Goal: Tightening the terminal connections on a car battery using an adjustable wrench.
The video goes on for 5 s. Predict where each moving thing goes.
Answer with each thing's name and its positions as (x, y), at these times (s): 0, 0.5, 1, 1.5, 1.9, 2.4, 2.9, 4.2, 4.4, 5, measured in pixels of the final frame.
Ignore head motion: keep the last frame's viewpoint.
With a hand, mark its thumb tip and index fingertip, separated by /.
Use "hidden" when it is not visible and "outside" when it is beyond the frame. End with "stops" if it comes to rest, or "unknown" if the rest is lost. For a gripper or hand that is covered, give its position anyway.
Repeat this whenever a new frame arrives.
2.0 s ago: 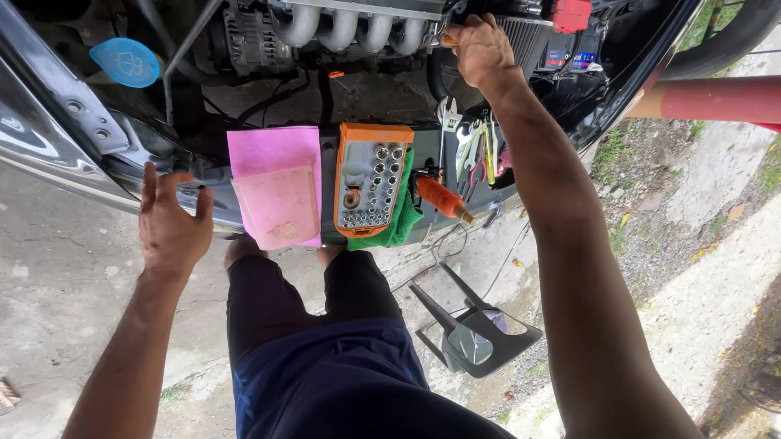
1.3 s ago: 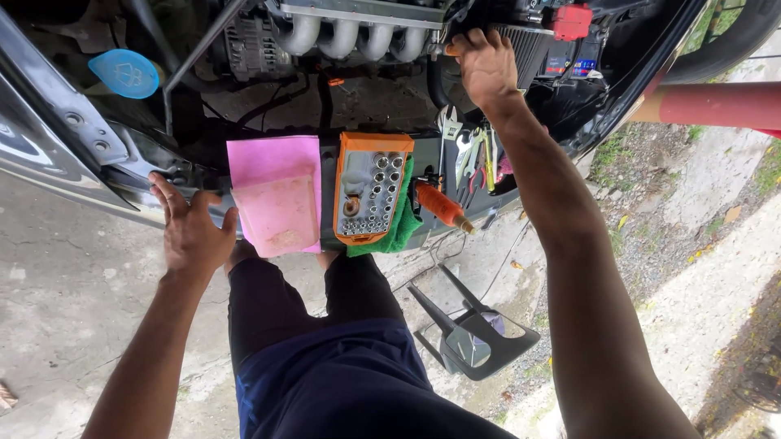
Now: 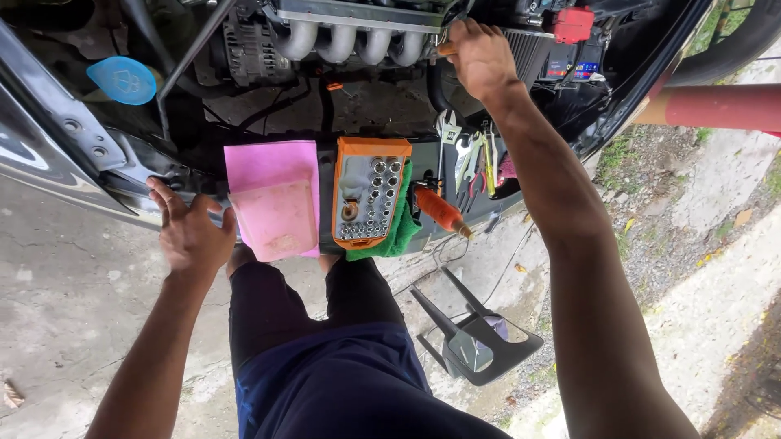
ratchet with orange and gray handle: (444, 50) (449, 47) (454, 53) (449, 53) (440, 57) (448, 55) (440, 52) (426, 52) (430, 53) (440, 58)
right hand: (453, 58)/(455, 41) (453, 56)/(458, 38) (457, 60)/(464, 48) (455, 65)/(455, 47) (447, 64)/(447, 53) (453, 67)/(457, 51) (436, 51)/(449, 45) (427, 62)/(430, 44) (401, 54)/(401, 45) (413, 77)/(412, 61)

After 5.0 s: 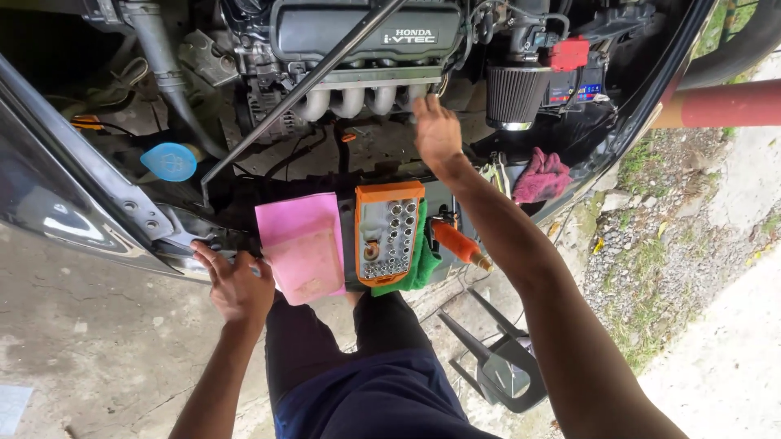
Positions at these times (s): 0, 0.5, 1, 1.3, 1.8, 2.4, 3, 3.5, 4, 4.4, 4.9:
ratchet with orange and gray handle: (443, 106) (452, 110) (453, 105) (455, 103) (458, 101) (452, 104) (440, 107) (441, 104) (405, 108) (435, 126) (414, 118)
right hand: (420, 124)/(418, 110) (445, 117)/(456, 108) (453, 112)/(461, 103) (456, 110)/(465, 100) (461, 108)/(465, 96) (454, 109)/(452, 104) (443, 113)/(442, 104) (443, 113)/(442, 97) (421, 112)/(408, 101) (430, 129)/(436, 121) (412, 125)/(417, 117)

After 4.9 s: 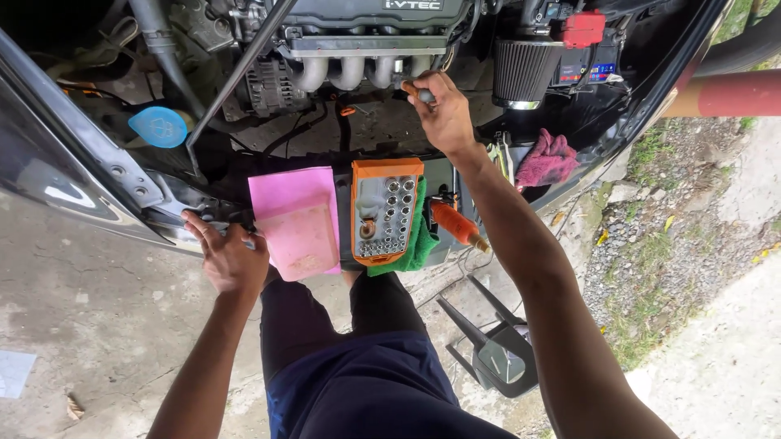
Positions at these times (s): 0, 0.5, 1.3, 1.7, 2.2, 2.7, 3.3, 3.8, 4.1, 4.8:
ratchet with orange and gray handle: (411, 89) (393, 84) (378, 73) (383, 77) (388, 85) (388, 83) (384, 80) (380, 77) (378, 75) (325, 98)
right hand: (410, 96)/(414, 87) (393, 92)/(400, 81) (377, 76)/(380, 65) (386, 84)/(389, 67) (392, 94)/(400, 80) (390, 90)/(399, 81) (365, 83)/(364, 71) (358, 88)/(364, 76) (379, 81)/(386, 68) (326, 109)/(333, 97)

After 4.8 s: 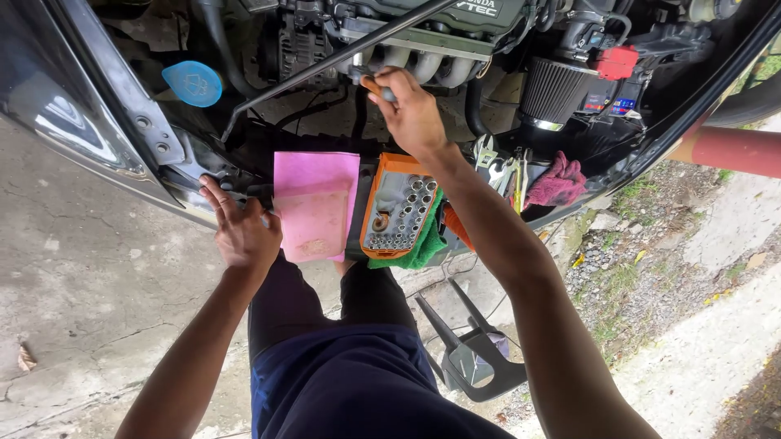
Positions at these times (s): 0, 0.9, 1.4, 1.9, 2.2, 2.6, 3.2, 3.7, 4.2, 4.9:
ratchet with orange and gray handle: (372, 85) (364, 77) (357, 71) (357, 62) (337, 66) (395, 84) (333, 250) (391, 266) (403, 219) (402, 208)
left hand: (265, 213)/(261, 220) (263, 217)/(259, 222) (260, 216)/(259, 224) (261, 218)/(260, 224) (262, 217)/(261, 225) (262, 215)/(260, 222) (250, 214)/(244, 218) (308, 262)/(299, 267) (366, 258)/(361, 256) (369, 263)/(360, 270)
right hand: (371, 96)/(381, 85) (361, 84)/(368, 68) (354, 78)/(362, 66) (350, 67)/(351, 59) (338, 71)/(343, 59) (394, 94)/(410, 96) (329, 271)/(336, 251) (373, 285)/(384, 259) (393, 233)/(405, 228) (388, 217)/(407, 209)

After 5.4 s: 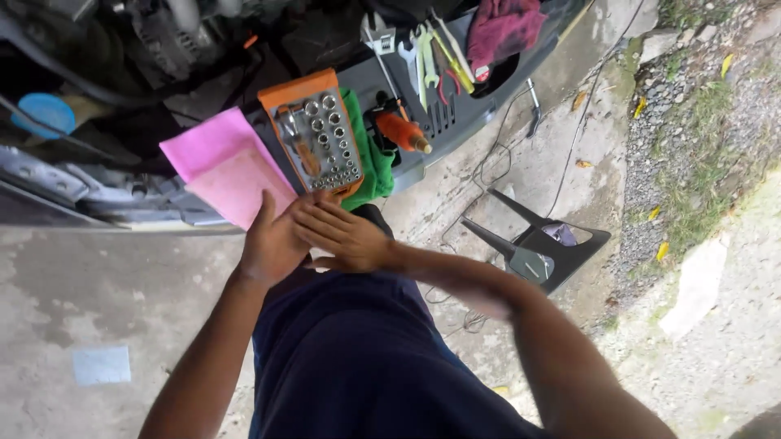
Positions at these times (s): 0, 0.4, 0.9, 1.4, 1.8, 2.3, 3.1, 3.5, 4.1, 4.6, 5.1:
maroon rag: (504, 27) (504, 27) (557, 13) (348, 37) (444, 58) (434, 104) (404, 217) (439, 258) (563, 45) (502, 18) (502, 18)
left hand: (260, 194)/(323, 188) (147, 175)/(241, 148) (262, 91)/(334, 81) (334, 30)/(366, 76) (381, 90)/(388, 86) (402, 154)/(416, 156) (395, 218)/(392, 217) (411, 232)/(412, 253) (476, 187)/(471, 193) (419, 188)/(417, 198) (421, 213)/(416, 213)
right hand: (303, 264)/(291, 228) (500, 46)/(536, 23) (559, 27)/(568, 23) (366, 61)/(349, 18) (459, 69)/(454, 39) (465, 105)/(473, 99) (415, 202)/(426, 191) (469, 269)/(468, 249) (583, 54)/(598, 43) (521, 44)/(559, 16) (417, 118)/(425, 93)

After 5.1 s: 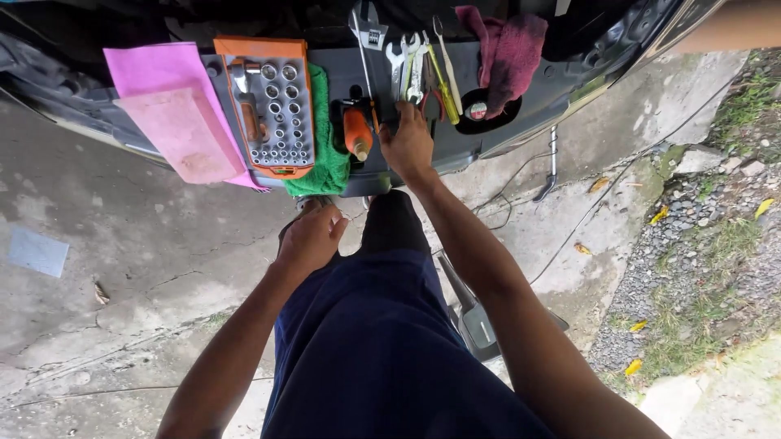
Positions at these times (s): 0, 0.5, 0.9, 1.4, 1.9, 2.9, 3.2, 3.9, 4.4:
adjustable wrench with black handle: (377, 66) (377, 66) (376, 72) (408, 84) (293, 178) (213, 243) (212, 238) (219, 228) (224, 228)
thin screwdriver with orange handle: (370, 93) (370, 93) (370, 93) (370, 93) (370, 93) (377, 104) (378, 95) (383, 116) (372, 115)
left hand: (341, 221)/(340, 220) (317, 223)/(316, 221) (324, 220)/(319, 221) (322, 212)/(320, 217) (319, 210)/(324, 190) (240, 229)/(256, 240) (242, 224)/(254, 234) (249, 218)/(261, 228) (251, 216)/(259, 228)
right hand: (383, 127)/(398, 105) (381, 122)/(396, 108) (373, 120)/(393, 112) (391, 129)/(412, 123) (311, 237)/(329, 205) (376, 132)/(381, 140) (376, 117)/(381, 121) (384, 119)/(386, 116) (378, 131)/(368, 108)

